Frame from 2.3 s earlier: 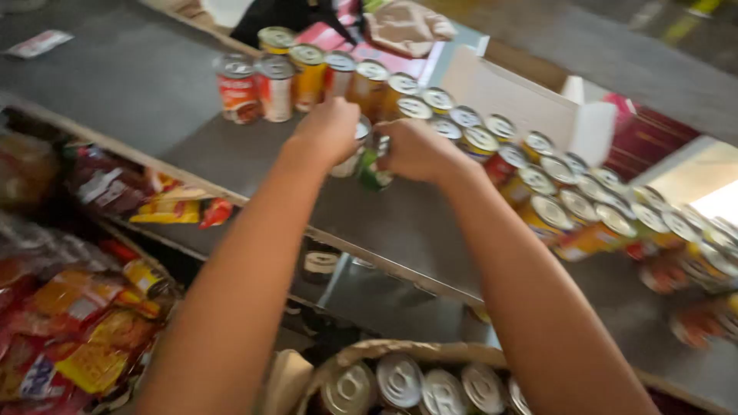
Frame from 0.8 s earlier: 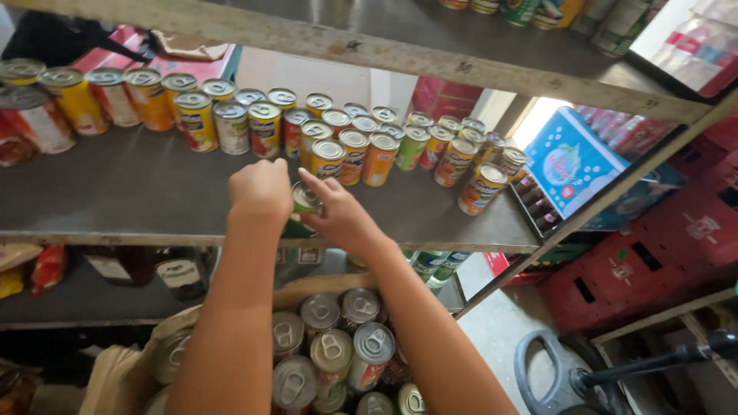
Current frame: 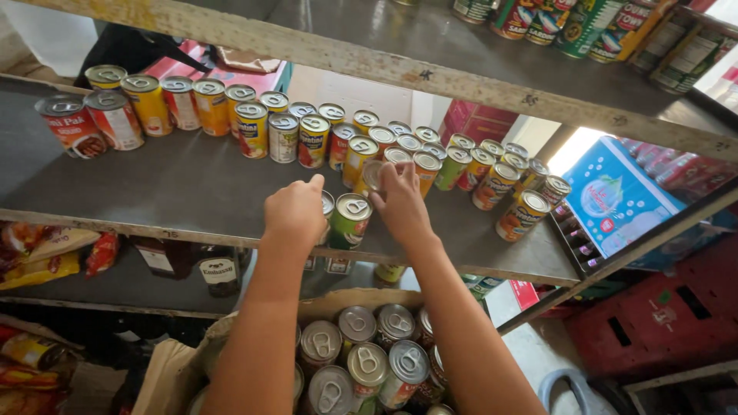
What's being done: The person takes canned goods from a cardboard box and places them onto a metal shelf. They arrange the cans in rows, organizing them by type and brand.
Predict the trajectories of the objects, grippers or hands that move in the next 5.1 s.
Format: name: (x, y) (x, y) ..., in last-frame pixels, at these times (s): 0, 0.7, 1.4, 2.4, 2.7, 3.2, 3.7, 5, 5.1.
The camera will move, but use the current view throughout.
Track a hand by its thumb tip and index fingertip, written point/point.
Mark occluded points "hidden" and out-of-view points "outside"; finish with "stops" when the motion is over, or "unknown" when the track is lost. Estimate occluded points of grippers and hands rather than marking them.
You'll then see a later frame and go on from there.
yellow Argentina can with blue logo: (369, 179) (469, 208) (503, 221) (503, 221) (503, 221) (503, 221) (514, 216) (540, 237) (540, 237)
orange-label can: (424, 172) (424, 172) (434, 186) (487, 198) (487, 198) (487, 198) (504, 190) (522, 212) (522, 212)
yellow Argentina can with blue logo: (395, 159) (395, 159) (395, 159) (387, 175) (395, 191) (548, 246) (556, 239) (569, 227) (569, 227)
left hand: (312, 209)/(314, 192) (316, 225)/(318, 189) (314, 231)/(316, 190) (313, 231)/(317, 190) (319, 209)/(322, 188) (399, 187)/(396, 188) (510, 247)/(485, 177) (441, 179)/(446, 150) (446, 174)/(449, 154)
right hand: (369, 197)/(381, 179) (462, 196)/(489, 176) (428, 188)/(447, 159) (395, 177)/(410, 170) (394, 182)/(409, 170) (553, 226)/(575, 210) (540, 242)/(561, 227) (483, 203)/(486, 161) (476, 195)/(479, 156)

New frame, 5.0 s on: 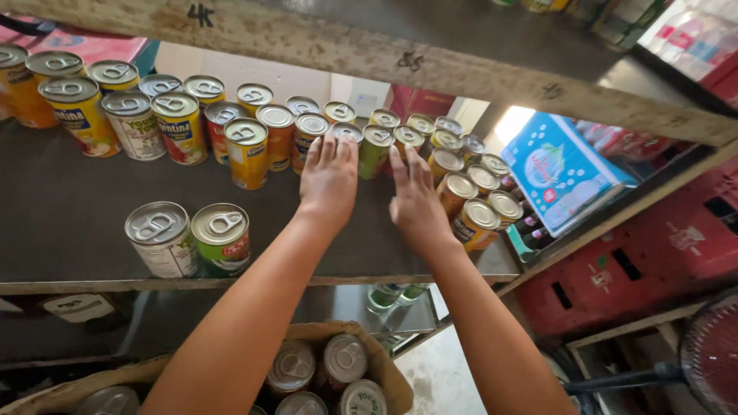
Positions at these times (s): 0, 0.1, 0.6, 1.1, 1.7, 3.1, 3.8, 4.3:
white-label can: (164, 240) (164, 240) (164, 240) (164, 240) (165, 262) (32, 249) outside outside
green 555 sardine can: (223, 239) (223, 239) (223, 239) (223, 239) (221, 257) (104, 238) (52, 222) (40, 210)
white Young's Town can: (345, 137) (347, 135) (347, 170) (171, 179) (150, 196) outside outside outside
green Fresca sardine can: (375, 152) (375, 152) (380, 181) (287, 203) (218, 200) (67, 174) outside outside
yellow-label can: (247, 153) (247, 153) (247, 153) (247, 153) (247, 153) (247, 153) (247, 153) (234, 168)
left hand: (346, 174)/(348, 136) (352, 167)/(353, 141) (357, 205)/(369, 175) (182, 216)/(128, 122) (150, 254)/(105, 194) outside outside (61, 264)/(78, 227)
right hand: (398, 200)/(396, 150) (390, 191)/(387, 143) (377, 209)/(383, 176) (269, 212)/(292, 144) (182, 250)/(211, 180) (54, 241)/(65, 199) (35, 247)/(21, 185) (232, 182)/(235, 149)

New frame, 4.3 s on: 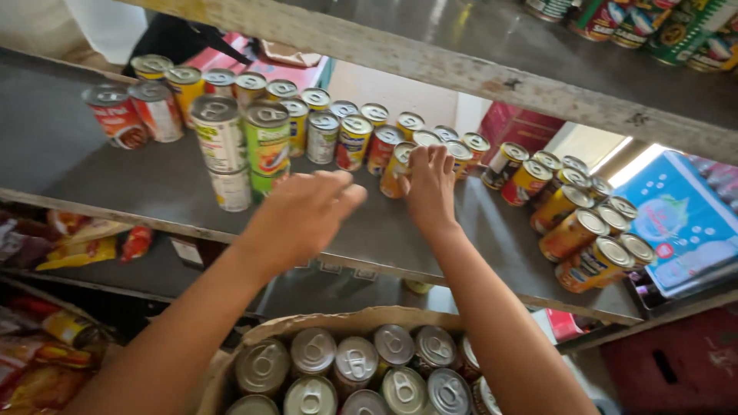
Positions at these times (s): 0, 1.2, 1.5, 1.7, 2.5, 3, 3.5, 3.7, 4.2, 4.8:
yellow-label can: (398, 171) (529, 225) stops
small red Uni-Pak can: (384, 150) (390, 154) (393, 162) (388, 176) (336, 216) (359, 221) (363, 226) (365, 236) stops
yellow and red 555 can: (526, 182) (522, 178) (518, 175) (520, 175) (381, 227) (414, 196) (387, 190) stops
left hand: (336, 214)/(357, 190) (391, 163)/(393, 143) (397, 174)/(398, 149) (397, 185)/(389, 156) (350, 233)/(325, 184) (370, 244)/(350, 205) (378, 244)/(365, 201) (373, 235)/(358, 195) (375, 241)/(360, 195) (367, 240)/(361, 202)
right hand: (403, 180)/(414, 155) (515, 189)/(538, 172) (510, 187)/(524, 164) (512, 191)/(523, 166) (378, 231)/(389, 187) (389, 227)/(405, 195) (373, 224)/(386, 185) (371, 226)/(383, 186) (372, 228)/(378, 195) (371, 235)/(374, 209)

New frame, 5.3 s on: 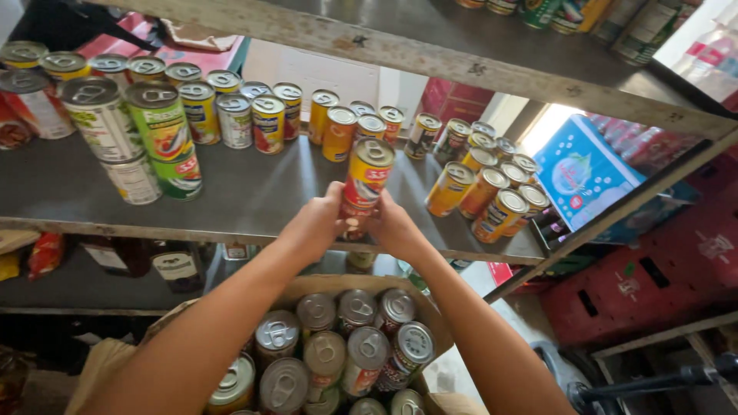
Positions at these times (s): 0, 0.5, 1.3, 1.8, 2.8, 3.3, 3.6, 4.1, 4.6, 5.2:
white-label can: (134, 181) (134, 181) (134, 181) (129, 171) (254, 180) (390, 195) (416, 192) stops
green 555 sardine can: (179, 175) (179, 175) (179, 175) (177, 182) (280, 181) (407, 207) (436, 216) stops
white Young's Town can: (104, 120) (104, 120) (104, 120) (108, 127) (244, 129) (399, 146) (430, 153) (437, 152) (436, 162) (436, 162)
green Fresca sardine can: (159, 121) (159, 121) (159, 121) (165, 127) (285, 134) (431, 165) (457, 176) (455, 182) stops
small red Uni-Pak can: (355, 219) (464, 231) (467, 222) stops
yellow and red 555 can: (368, 174) (490, 192) stops
left hand: (353, 222)/(345, 192) (463, 234)/(454, 213) (80, 133)/(38, 112) (142, 159)/(91, 142) (255, 162)/(230, 144) (398, 179)/(380, 157) (422, 185)/(419, 166) (430, 173)/(407, 157) (195, 122)/(184, 96) outside
right hand: (358, 220)/(358, 192) (466, 230)/(471, 215) (290, 213)/(300, 190) (172, 176)/(185, 140) (272, 167)/(290, 149) (409, 193)/(429, 183) (433, 238)/(439, 220) (437, 259)/(448, 224) (308, 185)/(307, 153) (172, 128)/(144, 83)

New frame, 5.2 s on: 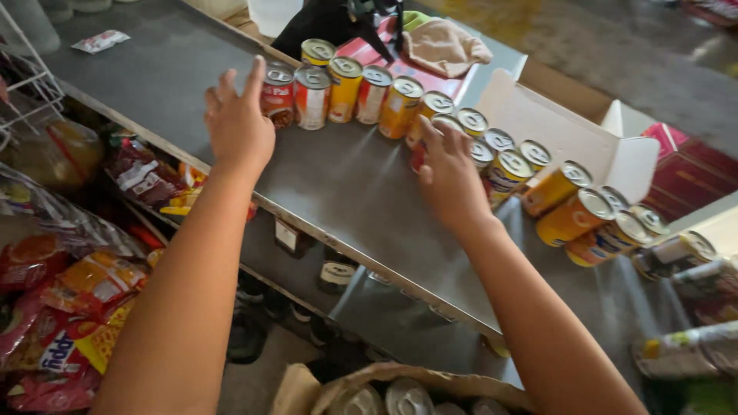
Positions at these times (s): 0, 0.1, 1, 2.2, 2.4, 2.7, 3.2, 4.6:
red Uni-Pak squid can: (277, 96) (277, 96) (328, 146) (559, 323) (561, 324) (559, 321) (553, 323) outside
red and white Uni-Pak can: (311, 97) (311, 97) (356, 162) (587, 342) (607, 340) (650, 296) (611, 289) outside
left hand: (255, 116)/(255, 63) (258, 114)/(259, 66) (336, 161)/(324, 104) (569, 350)/(558, 288) (567, 350)/(560, 289) (564, 350)/(558, 290) (572, 344)/(557, 287) outside
right hand: (428, 171)/(429, 121) (402, 164)/(398, 109) (349, 170)/(362, 123) (559, 364)/(620, 334) (570, 352)/(623, 332) (608, 315)/(689, 293) (574, 310)/(635, 285) outside

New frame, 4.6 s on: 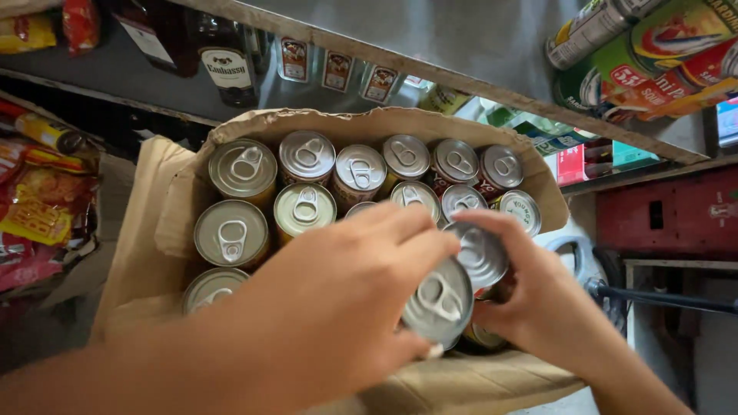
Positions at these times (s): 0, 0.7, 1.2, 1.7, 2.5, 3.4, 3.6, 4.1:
red Uni-Pak squid can: (436, 302) (387, 293) (377, 303) (357, 302) hidden hidden hidden hidden
red and white Uni-Pak can: (475, 256) (429, 262) (417, 257) (407, 274) stops
left hand: (420, 351)/(450, 251) (360, 313)/(400, 249) (375, 333)/(421, 245) (384, 277)/(399, 202) outside outside outside outside
right hand: (456, 314)/(459, 220) (431, 311)/(436, 240) (422, 300)/(438, 242) (464, 286)/(445, 260) outside outside outside outside

